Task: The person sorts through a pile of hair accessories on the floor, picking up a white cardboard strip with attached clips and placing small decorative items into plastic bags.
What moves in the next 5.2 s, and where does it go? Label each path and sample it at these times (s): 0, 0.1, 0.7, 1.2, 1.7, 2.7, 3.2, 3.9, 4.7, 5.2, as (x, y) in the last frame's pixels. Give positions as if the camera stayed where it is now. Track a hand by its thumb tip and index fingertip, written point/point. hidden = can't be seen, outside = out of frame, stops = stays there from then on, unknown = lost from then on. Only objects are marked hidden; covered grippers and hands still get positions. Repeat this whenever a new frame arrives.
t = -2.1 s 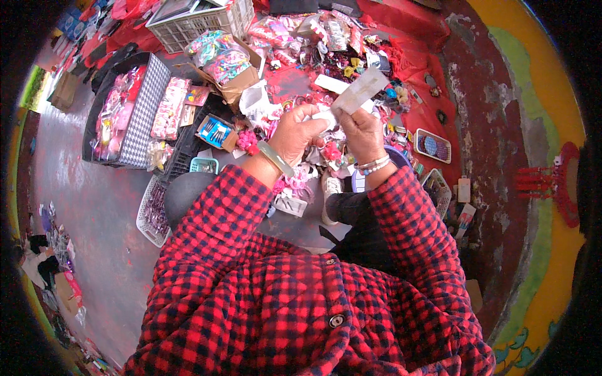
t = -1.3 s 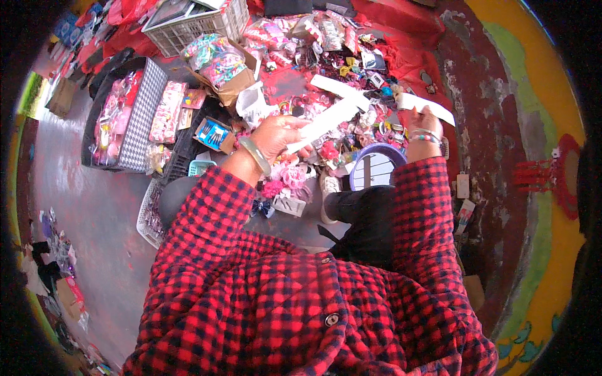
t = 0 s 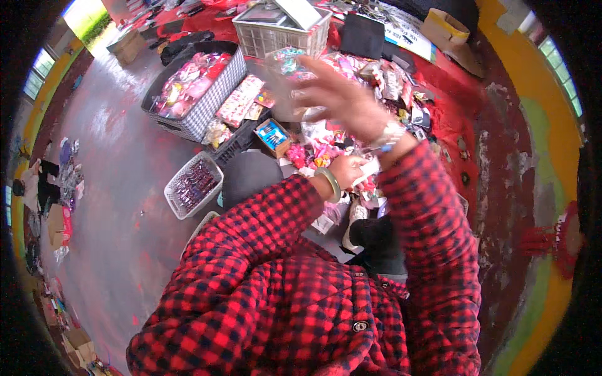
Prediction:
blank white cardboard strip: (284, 86) (207, 55) (164, 150) stops
white card strip with small gold accessories: (368, 170) (368, 168) (371, 148) (374, 153) (379, 146) (368, 168) (384, 152) (371, 157) (387, 141) (365, 151)
left hand: (363, 171)/(368, 163) (359, 167)/(366, 160) (355, 144)/(361, 132) (363, 154)/(373, 138) (360, 141)/(360, 134) (362, 164)/(371, 160) (362, 150)/(362, 147) (363, 150)/(362, 146) (350, 137)/(349, 131) (358, 143)/(360, 143)
right hand: (374, 102)/(364, 86) (304, 103)/(290, 75) (383, 135)/(373, 136) (384, 153)/(376, 156) (383, 153)/(381, 149) (375, 147)/(368, 158) (393, 139)/(384, 147) (379, 145)/(364, 157) (390, 140)/(386, 144) (368, 153)/(368, 161)

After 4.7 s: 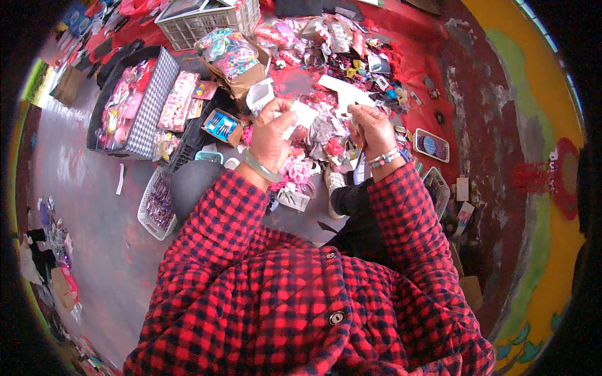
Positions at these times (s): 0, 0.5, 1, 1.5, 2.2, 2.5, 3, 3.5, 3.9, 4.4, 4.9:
white card strip with small gold accessories: (349, 108) (324, 126) (322, 125) (320, 123) (320, 119) (321, 119) (327, 123) (331, 123) (335, 124) (334, 124) (339, 126)
left hand: (300, 115)/(298, 109) (313, 119)/(316, 118) (307, 114)/(311, 112) (305, 112)/(307, 111) (315, 116)/(323, 117) (316, 119)/(325, 119) (324, 131)/(330, 114) (324, 123)/(327, 105) (318, 120)/(320, 111) (322, 119)/(318, 117) (321, 120)/(321, 118)
right hand: (352, 106)/(348, 112) (328, 127)/(330, 136) (331, 125)/(333, 135) (331, 127)/(328, 128) (331, 133)/(329, 125) (331, 126)/(329, 122) (340, 123)/(339, 125) (348, 112)/(344, 114) (347, 112)/(343, 114) (343, 113)/(336, 117) (344, 115)/(342, 120)

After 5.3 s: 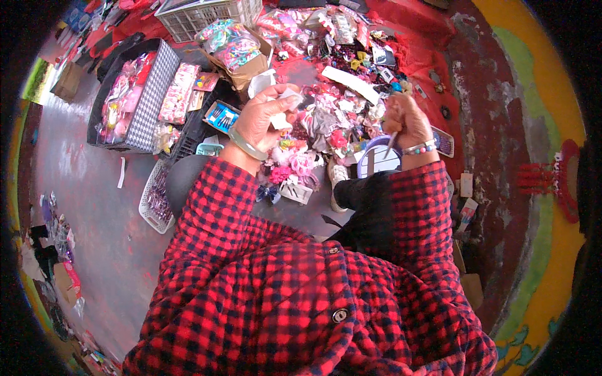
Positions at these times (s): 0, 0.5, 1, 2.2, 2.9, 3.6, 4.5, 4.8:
white card strip with small gold accessories: (392, 138) (344, 129) (341, 134) (331, 133) (333, 134) (327, 128) (337, 106) (347, 110)
left hand: (290, 97)/(293, 91) (306, 107)/(312, 104) (325, 117)/(327, 118) (323, 113)/(330, 113) (324, 122)/(326, 126) (325, 116)/(324, 123) (319, 114)/(321, 118) (307, 102)/(310, 108)
right hand: (397, 90)/(391, 97) (369, 98)/(353, 102) (354, 102)/(348, 109) (343, 109)/(341, 112) (333, 112)/(333, 109) (335, 108)/(334, 108) (366, 97)/(360, 98) (366, 92)/(362, 91)

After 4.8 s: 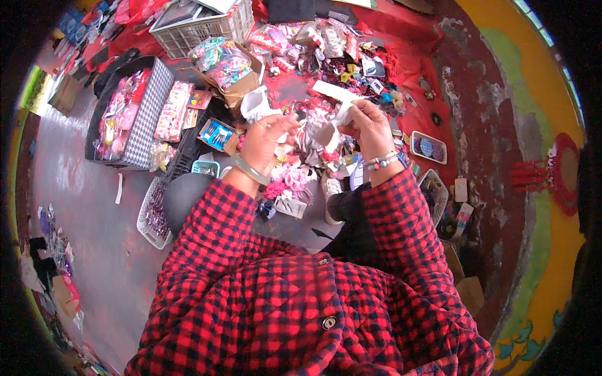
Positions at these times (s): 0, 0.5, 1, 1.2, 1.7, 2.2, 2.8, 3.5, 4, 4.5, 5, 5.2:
white card strip with small gold accessories: (334, 127) (321, 138) (308, 128) (312, 131) (312, 136) (311, 141) (309, 130) (309, 131) (310, 122) (304, 124) (305, 133) (307, 139)
left hand: (294, 121)/(298, 126) (312, 135)/(318, 138) (300, 124)/(302, 122) (304, 129)/(304, 126) (304, 139)/(306, 131) (306, 144)/(309, 135) (304, 138)/(305, 133) (303, 126)/(302, 122) (305, 126)/(306, 125) (297, 123)/(300, 124) (295, 125)/(297, 128) (303, 131)/(305, 134)
right hand: (352, 108)/(348, 107) (335, 125)/(333, 128) (347, 121)/(338, 105) (328, 132)/(322, 119) (321, 136)/(315, 124) (319, 137)/(316, 128) (363, 107)/(356, 102) (329, 114)/(327, 131) (326, 127)/(325, 134) (317, 130)/(319, 141) (312, 140)/(314, 118) (316, 139)/(315, 127)

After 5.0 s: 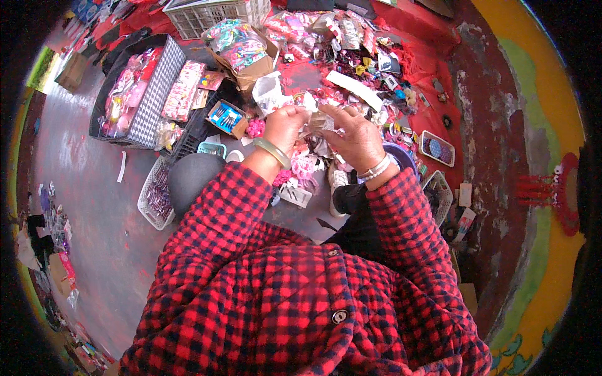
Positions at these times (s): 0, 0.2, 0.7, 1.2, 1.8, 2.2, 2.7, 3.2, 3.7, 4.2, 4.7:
white card strip with small gold accessories: (319, 121) (320, 127) (307, 122) (311, 117) (317, 120) (313, 123) (342, 106) (332, 107) (329, 121) (316, 109) (325, 124)
left hand: (308, 112)/(311, 115) (317, 119)/(318, 122) (302, 115)/(303, 115) (300, 104)/(299, 108) (316, 116)/(316, 121) (306, 114)/(307, 115) (275, 98)/(276, 98) (306, 103)/(308, 102) (320, 119)/(322, 114) (308, 109)/(308, 107) (322, 117)/(318, 117)
right hand: (326, 129)/(330, 107) (330, 128)/(330, 116) (340, 130)/(337, 129) (347, 119)/(342, 109) (327, 132)/(329, 126) (330, 133)/(330, 130) (357, 106)/(357, 108) (351, 109)/(349, 112) (344, 114)/(342, 120) (357, 105)/(352, 107) (340, 113)/(339, 115)

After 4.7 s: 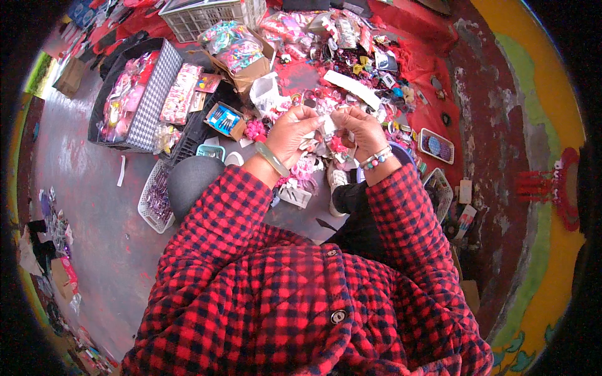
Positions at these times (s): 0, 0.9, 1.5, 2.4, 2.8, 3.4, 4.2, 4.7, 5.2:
white card strip with small gold accessories: (323, 124) (296, 119) (309, 124) (327, 138) (317, 133) (310, 121) (325, 119) stops
left hand: (319, 117)/(316, 117) (282, 95)/(307, 102) (292, 95)/(318, 105) (322, 114)/(336, 114) (313, 111)/(327, 111) (294, 103)/(299, 102) (320, 119)/(319, 118) stops
right hand: (338, 113)/(337, 115) (342, 112)/(341, 109) (332, 119)/(326, 109) (355, 97)/(337, 86) (363, 94)/(357, 81) (340, 120)/(338, 116) (331, 120)/(332, 120) (335, 121)/(333, 120) (328, 128)/(325, 123)

